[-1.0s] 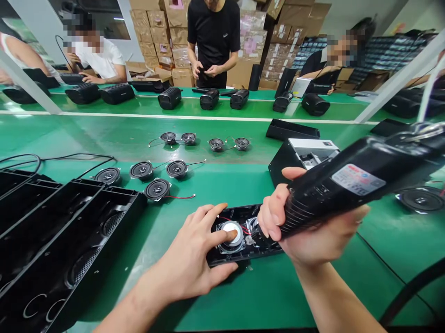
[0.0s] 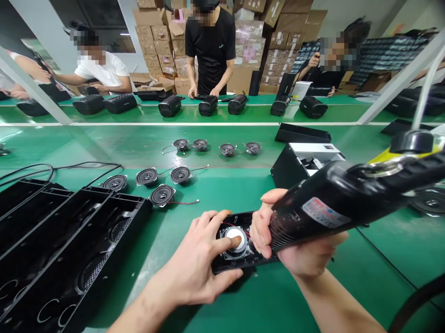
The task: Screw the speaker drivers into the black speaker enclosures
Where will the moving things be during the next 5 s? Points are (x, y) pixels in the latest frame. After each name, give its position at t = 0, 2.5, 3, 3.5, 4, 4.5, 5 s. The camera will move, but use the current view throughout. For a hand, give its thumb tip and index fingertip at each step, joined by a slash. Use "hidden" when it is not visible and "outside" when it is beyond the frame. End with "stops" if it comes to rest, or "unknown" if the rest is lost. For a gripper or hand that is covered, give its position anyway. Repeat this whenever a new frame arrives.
black electric screwdriver: (320, 205) hidden hidden hidden outside (403, 185) (283, 210)
black speaker enclosure with two drivers: (242, 240) hidden (276, 230) (276, 230) (276, 230) (254, 238) (240, 244)
round speaker driver with red wire: (181, 144) hidden (200, 161) (199, 173) (198, 188) stops
round speaker driver with red wire: (200, 144) (216, 144) (230, 158) (221, 181) stops
left hand: (235, 273)/(240, 247) (213, 151)/(210, 145) (225, 165)/(223, 157) (216, 190)/(214, 174) (206, 254)/(211, 218) (223, 265)/(228, 241) (231, 277)/(231, 249)

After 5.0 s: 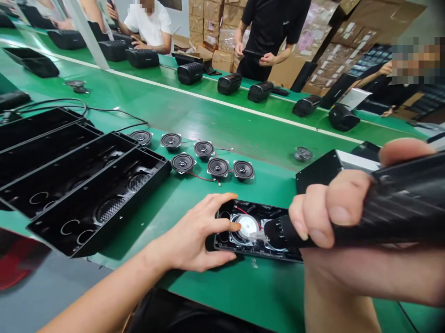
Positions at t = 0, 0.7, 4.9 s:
black electric screwdriver: hidden (262, 207) (424, 243)
black speaker enclosure with two drivers: (259, 231) (250, 233) (286, 131)
black speaker enclosure shell: (104, 203) (104, 203) (252, 240)
left hand: (234, 258)/(241, 233) (238, 261)/(240, 235) (211, 204)/(228, 192)
right hand: (433, 177)/(370, 149) (340, 194)/(289, 163) (230, 177)/(230, 163)

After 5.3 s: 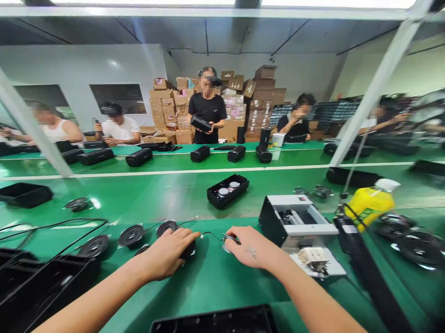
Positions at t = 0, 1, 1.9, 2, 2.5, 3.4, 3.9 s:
round speaker driver with red wire: (187, 248) hidden hidden (211, 266) outside outside outside
round speaker driver with red wire: (230, 242) hidden (237, 250) (243, 248) outside outside outside

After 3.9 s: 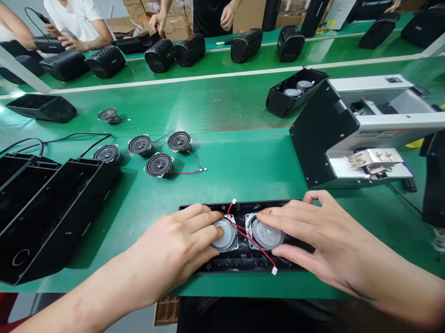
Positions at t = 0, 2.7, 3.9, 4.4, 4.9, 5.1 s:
black electric screwdriver: (437, 190) hidden hidden outside outside outside
black speaker enclosure shell: (243, 238) (268, 217) (277, 220) (276, 218) (278, 217) (280, 216)
round speaker driver with red wire: (224, 234) (265, 214) stops
round speaker driver with red wire: (266, 231) (299, 218) stops
left hand: (222, 246)/(224, 242) (246, 237)/(290, 211) (280, 248)/(300, 218) (276, 240)/(302, 213) (274, 233)/(302, 212) (274, 233)/(304, 211)

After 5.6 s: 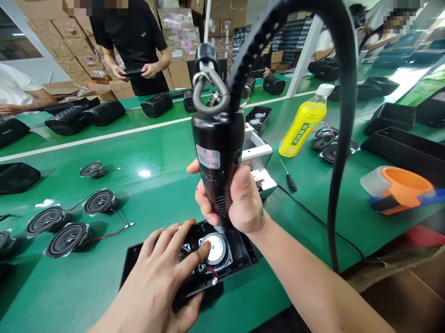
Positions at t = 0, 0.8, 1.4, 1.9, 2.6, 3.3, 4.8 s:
black electric screwdriver: (218, 157) hidden (309, 130) (236, 156) (163, 181) (164, 182) (188, 165)
black speaker enclosure shell: (189, 264) (193, 265) (197, 265) (204, 264) (202, 263) (202, 263) (197, 267)
left hand: (187, 285)/(211, 247) (186, 286)/(208, 250) (169, 304)/(207, 257) (187, 315)/(207, 257) (189, 314)/(207, 254) (188, 315)/(208, 254) (172, 314)/(196, 257)

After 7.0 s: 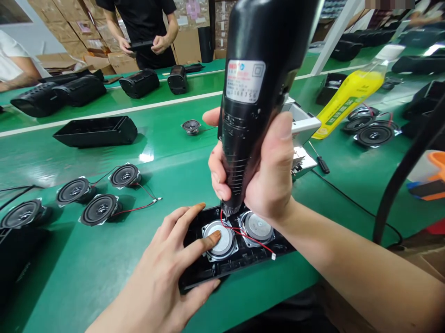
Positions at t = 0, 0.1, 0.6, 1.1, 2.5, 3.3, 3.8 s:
black electric screwdriver: (254, 97) (254, 97) (255, 97) (233, 101) hidden hidden hidden
right hand: (280, 103)/(233, 165) (280, 102)/(233, 164) (281, 105)/(233, 166) (264, 123)/(207, 159) unknown

